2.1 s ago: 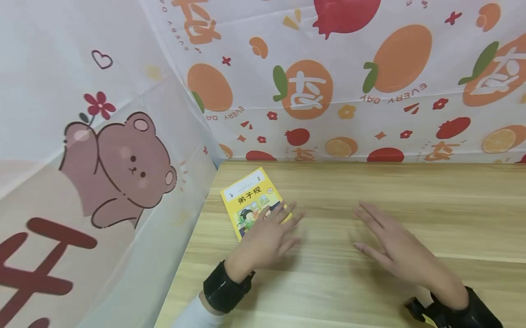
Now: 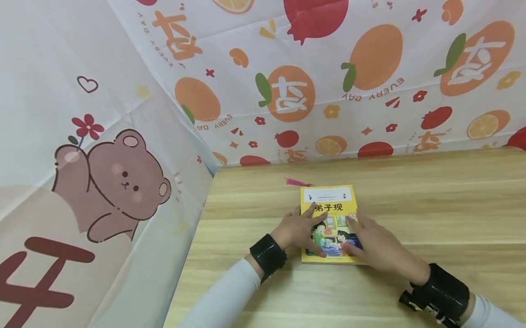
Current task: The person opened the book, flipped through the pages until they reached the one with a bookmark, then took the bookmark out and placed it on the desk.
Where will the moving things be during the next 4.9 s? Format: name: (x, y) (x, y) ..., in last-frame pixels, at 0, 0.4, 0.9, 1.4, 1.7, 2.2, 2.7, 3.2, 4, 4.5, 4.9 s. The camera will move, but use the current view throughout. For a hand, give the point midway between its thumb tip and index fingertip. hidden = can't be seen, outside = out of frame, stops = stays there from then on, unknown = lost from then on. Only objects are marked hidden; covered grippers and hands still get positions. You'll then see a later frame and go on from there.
yellow children's book: (331, 222) (347, 228) (351, 229) (357, 228) (355, 228) (355, 230) (328, 230) stops
left hand: (314, 235) (329, 240) (335, 243) (340, 242) (348, 230) (332, 244) (303, 249) (306, 246) (319, 253) (330, 247) (325, 235)
right hand: (332, 233) (354, 228) (359, 230) (362, 233) (358, 231) (334, 256) (363, 261) (364, 261) (362, 252) (348, 244) (349, 237)

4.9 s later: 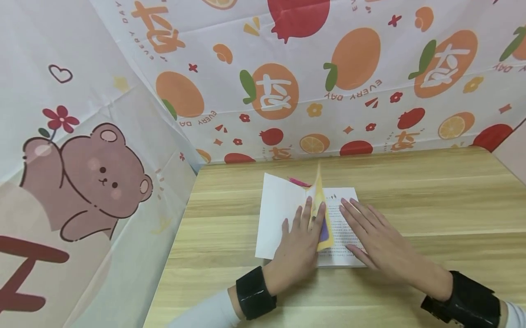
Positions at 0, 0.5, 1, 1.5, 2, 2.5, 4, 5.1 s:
left hand: (307, 230) (288, 242) (292, 244) (301, 248) (310, 250) (305, 228) (300, 252) (302, 231)
right hand: (330, 231) (342, 251) (343, 252) (344, 249) (343, 242) (333, 228) (345, 253) (339, 228)

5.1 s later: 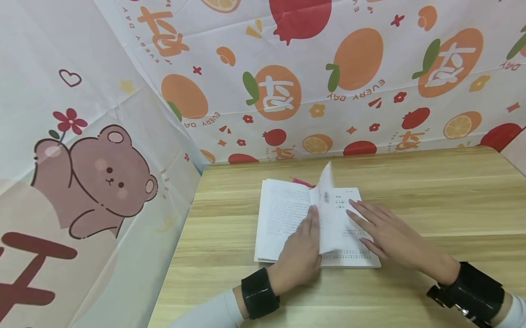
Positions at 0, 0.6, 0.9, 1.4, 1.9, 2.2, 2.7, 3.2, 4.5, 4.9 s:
left hand: (304, 231) (295, 241) (299, 247) (299, 249) (312, 251) (313, 244) (301, 237) (298, 245) (298, 247) (306, 251)
right hand: (341, 228) (346, 255) (347, 255) (349, 254) (346, 241) (337, 236) (340, 240) (345, 256) (350, 254) (346, 245)

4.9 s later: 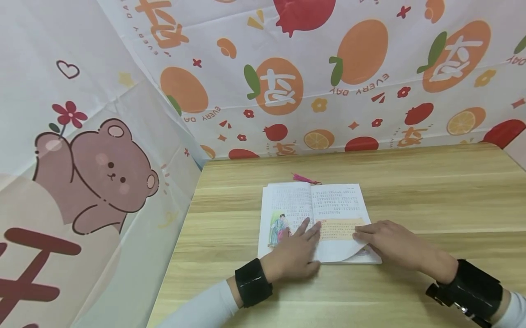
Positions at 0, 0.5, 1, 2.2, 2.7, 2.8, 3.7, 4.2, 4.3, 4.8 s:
left hand: (307, 247) (312, 236) (301, 236) (301, 249) (308, 250) (309, 250) (313, 235) (301, 239) (300, 241) (302, 248)
right hand: (347, 242) (333, 230) (338, 239) (348, 252) (350, 251) (351, 249) (332, 235) (342, 246) (345, 249) (350, 252)

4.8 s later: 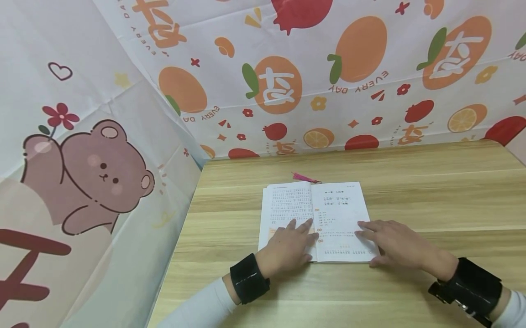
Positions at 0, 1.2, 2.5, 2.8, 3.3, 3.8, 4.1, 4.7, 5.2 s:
left hand: (302, 248) (317, 247) (304, 246) (304, 247) (304, 247) (309, 248) (315, 246) (304, 228) (303, 249)
right hand: (350, 251) (341, 231) (348, 250) (349, 250) (349, 249) (349, 242) (339, 231) (338, 234) (347, 249)

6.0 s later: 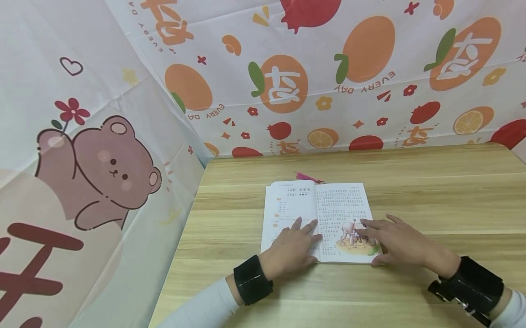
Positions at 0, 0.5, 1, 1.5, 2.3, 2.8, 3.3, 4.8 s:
left hand: (306, 250) (307, 250) (314, 251) (317, 231) (306, 244) (308, 245) (307, 245) (303, 237)
right hand: (350, 249) (350, 249) (353, 238) (339, 222) (351, 249) (350, 248) (351, 247) (347, 241)

